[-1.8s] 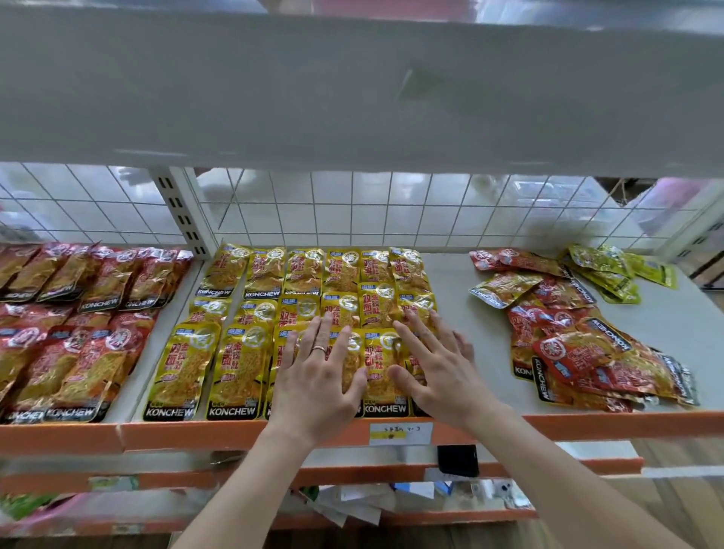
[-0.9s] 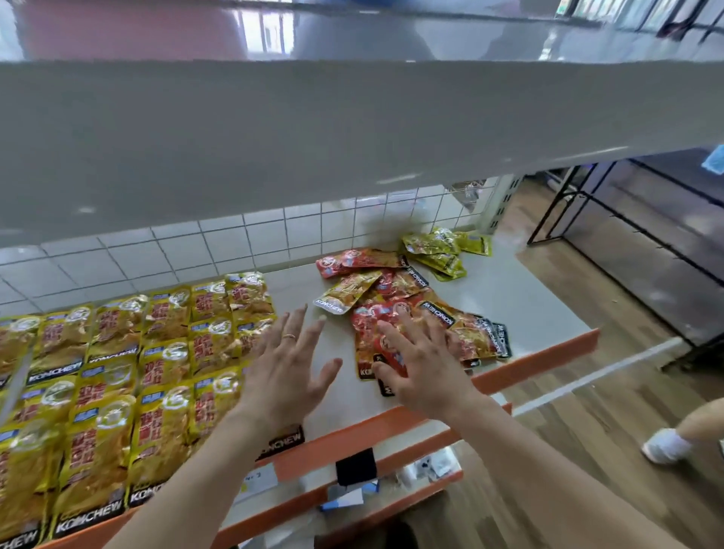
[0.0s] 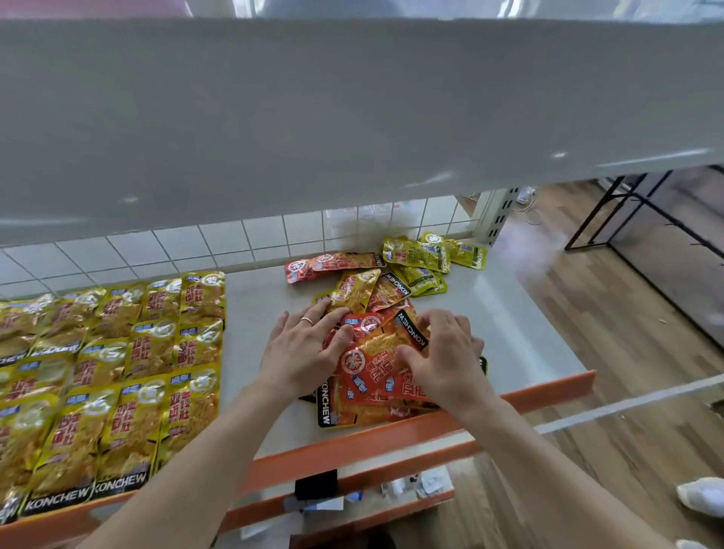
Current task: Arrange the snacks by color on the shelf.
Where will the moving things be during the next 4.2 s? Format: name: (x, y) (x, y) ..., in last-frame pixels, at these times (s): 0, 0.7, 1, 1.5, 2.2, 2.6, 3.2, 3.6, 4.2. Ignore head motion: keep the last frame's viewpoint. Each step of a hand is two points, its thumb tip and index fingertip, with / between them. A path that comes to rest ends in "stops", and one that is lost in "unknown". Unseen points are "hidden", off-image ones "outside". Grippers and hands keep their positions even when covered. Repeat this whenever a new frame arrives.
red KONCHEW snack packet: (382, 349) (305, 320) (247, 358) (235, 364) (188, 351) (121, 383) (98, 370) (110, 352) (120, 350)
yellow KONCHEW snack packet: (354, 291) (354, 291) (354, 291) (368, 285) (330, 304) (267, 333) (250, 313) (255, 297) (251, 297)
left hand: (349, 327)/(347, 304) (279, 332)/(266, 325) (218, 338)/(213, 332) (233, 358)/(224, 338) (186, 342)/(185, 327) (124, 367)/(116, 361) (97, 354)/(102, 347) (108, 336)/(109, 332) (118, 336)/(118, 331)
right hand: (395, 342)/(414, 321) (331, 336)/(337, 329) (343, 280)/(368, 308) (360, 293)/(374, 300) (321, 318)/(314, 305) (246, 354)/(245, 342) (227, 328)/(226, 319) (241, 302)/(242, 301) (245, 294)/(259, 291)

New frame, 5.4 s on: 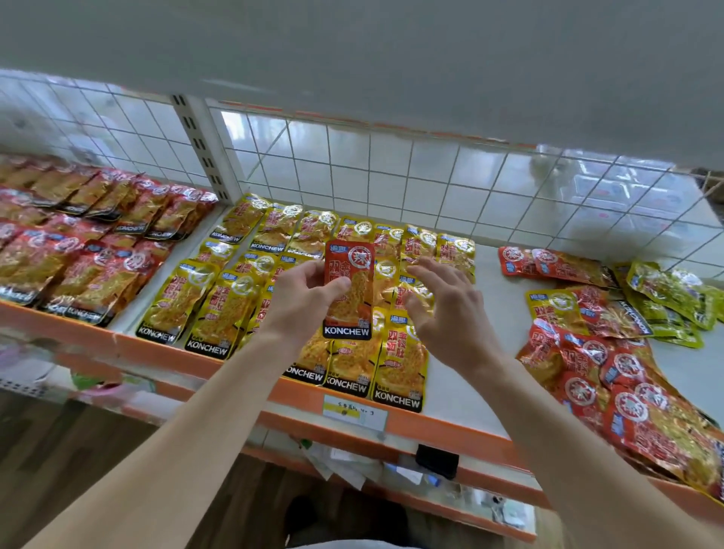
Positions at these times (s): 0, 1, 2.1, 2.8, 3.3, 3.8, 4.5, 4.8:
red KONCHEW snack packet: (348, 290) outside outside (18, 254) (16, 259) stops
left hand: (347, 277)/(349, 272) outside outside outside/(2, 220) outside/(11, 228) outside/(25, 246) outside outside
right hand: (405, 296)/(407, 268) outside/(18, 313) outside outside/(26, 215) (7, 261)/(34, 225) (9, 267)/(40, 237) outside outside

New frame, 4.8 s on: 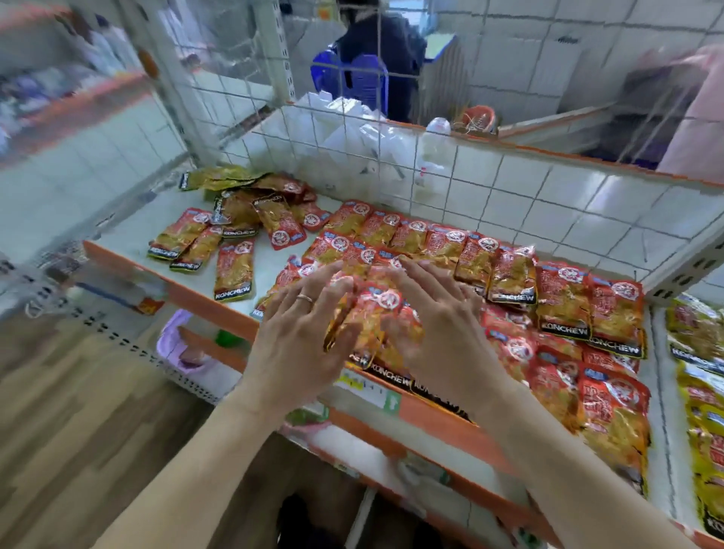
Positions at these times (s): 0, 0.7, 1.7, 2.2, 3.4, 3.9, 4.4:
red KONCHEW snack packet: (181, 232) (181, 232) (181, 232) (181, 232) (179, 226) (172, 215) (175, 218)
yellow KONCHEW snack packet: (230, 183) (230, 183) (230, 183) (230, 183) (203, 192) (190, 182) (209, 236)
left hand: (356, 324)/(347, 284) (112, 301)/(124, 268) (159, 262)/(158, 237) (174, 207)/(174, 189) (171, 224)/(166, 204) (149, 221)/(142, 217) (157, 220)/(157, 205)
right hand: (384, 317)/(388, 268) (164, 298)/(185, 254) (202, 246)/(221, 220) (207, 190)/(218, 166) (200, 195)/(205, 197) (189, 174)/(183, 171) (209, 215)/(211, 209)

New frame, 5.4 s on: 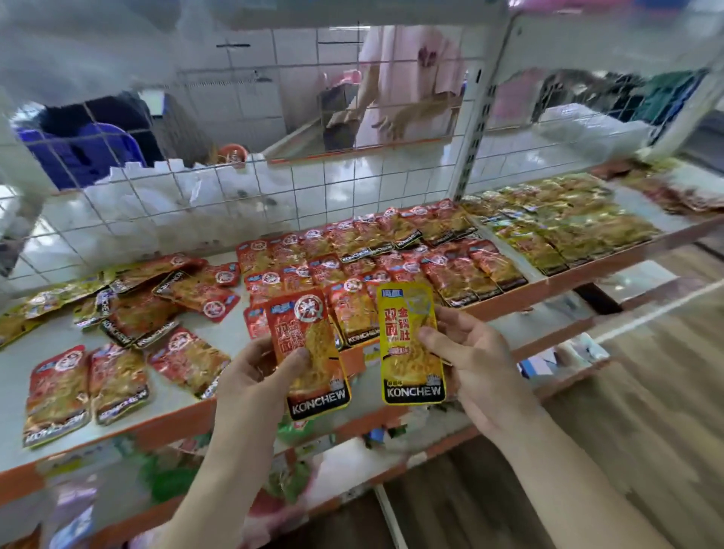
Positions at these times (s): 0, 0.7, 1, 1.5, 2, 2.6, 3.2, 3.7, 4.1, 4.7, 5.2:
red KONCHEW snack packet: (308, 353) (340, 308) (326, 266) (325, 249) (323, 246) (320, 253) (326, 249) stops
yellow KONCHEW snack packet: (409, 342) (441, 297) (434, 256) (407, 234) (400, 229) (403, 232) (406, 236) (427, 252) (451, 238) (573, 237) (670, 245)
left hand: (303, 353)/(301, 340) (338, 299)/(334, 297) (324, 253)/(320, 252) (327, 236)/(320, 235) (326, 237)/(323, 237) (319, 237)/(299, 246) (325, 239)/(303, 244) (334, 244)/(314, 232) (339, 241)/(317, 235) (531, 244)/(500, 228) (638, 253)/(601, 231)
right hand: (417, 331)/(419, 310) (447, 283)/(447, 270) (440, 241)/(437, 230) (413, 223)/(410, 211) (405, 219)/(400, 211) (408, 223)/(404, 214) (411, 226)/(409, 217) (432, 243)/(430, 232) (456, 231)/(455, 220) (588, 222)/(570, 220) (680, 237)/(672, 225)

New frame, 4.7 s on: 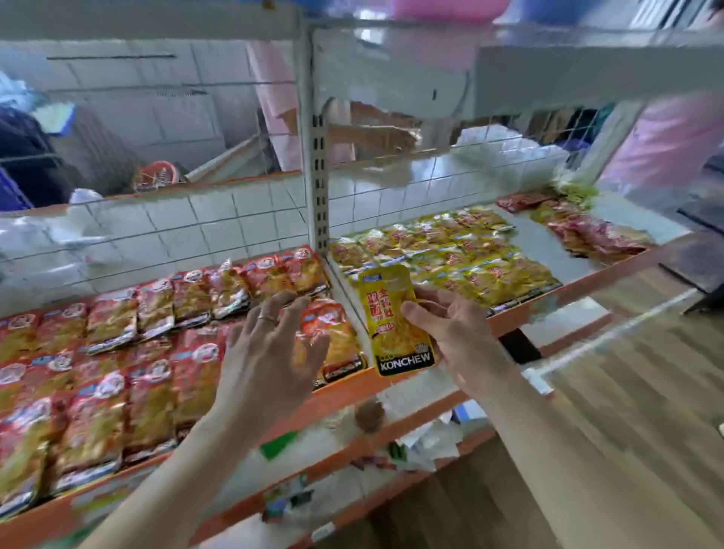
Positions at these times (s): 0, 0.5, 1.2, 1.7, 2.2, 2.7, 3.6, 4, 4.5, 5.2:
yellow KONCHEW snack packet: (395, 319) (531, 321) (557, 260) (554, 248) (543, 242) (525, 243) (519, 244) stops
left hand: (326, 336)/(308, 304) (478, 341)/(446, 303) (518, 288)/(495, 254) (540, 277)/(504, 259) (552, 262)/(515, 252) (546, 262)/(515, 255) (545, 261)/(512, 256) (550, 263)/(523, 247) (545, 267)/(520, 252) (566, 257)/(537, 243)
right hand: (401, 305)/(401, 292) (542, 311)/(536, 294) (564, 254)/(563, 242) (559, 243)/(558, 234) (547, 237)/(546, 231) (532, 232)/(528, 231) (529, 239)/(529, 237) (532, 255)/(518, 242) (530, 256)/(516, 241) (584, 247)/(572, 227)

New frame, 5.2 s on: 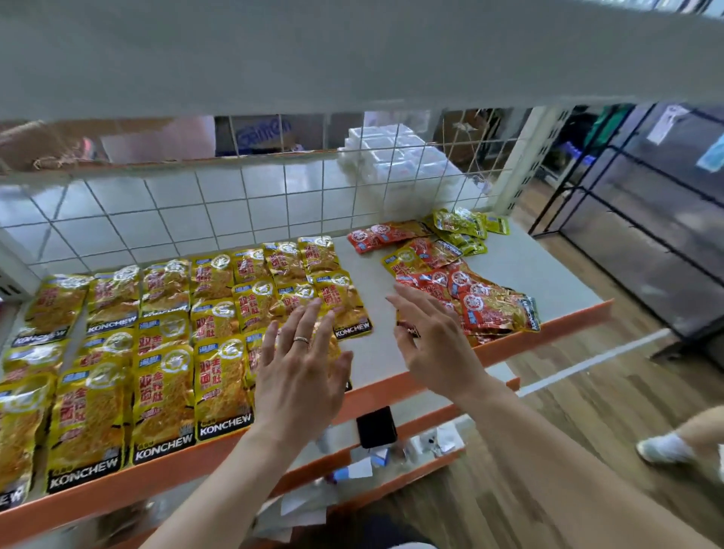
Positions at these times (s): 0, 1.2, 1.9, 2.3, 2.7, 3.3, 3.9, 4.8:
red KONCHEW snack packet: hidden (465, 312) (477, 293) (432, 336) (287, 454) outside outside outside
red KONCHEW snack packet: (498, 310) (502, 311) (511, 293) (487, 287) (367, 364) outside outside outside
left hand: (346, 351)/(329, 317) (480, 317)/(435, 278) (464, 291)/(461, 283) (421, 324)/(398, 293) (266, 409)/(257, 406) outside outside outside
right hand: (399, 329)/(389, 295) (510, 316)/(500, 291) (512, 297)/(514, 288) (495, 295)/(481, 276) (375, 368)/(360, 340) outside outside outside

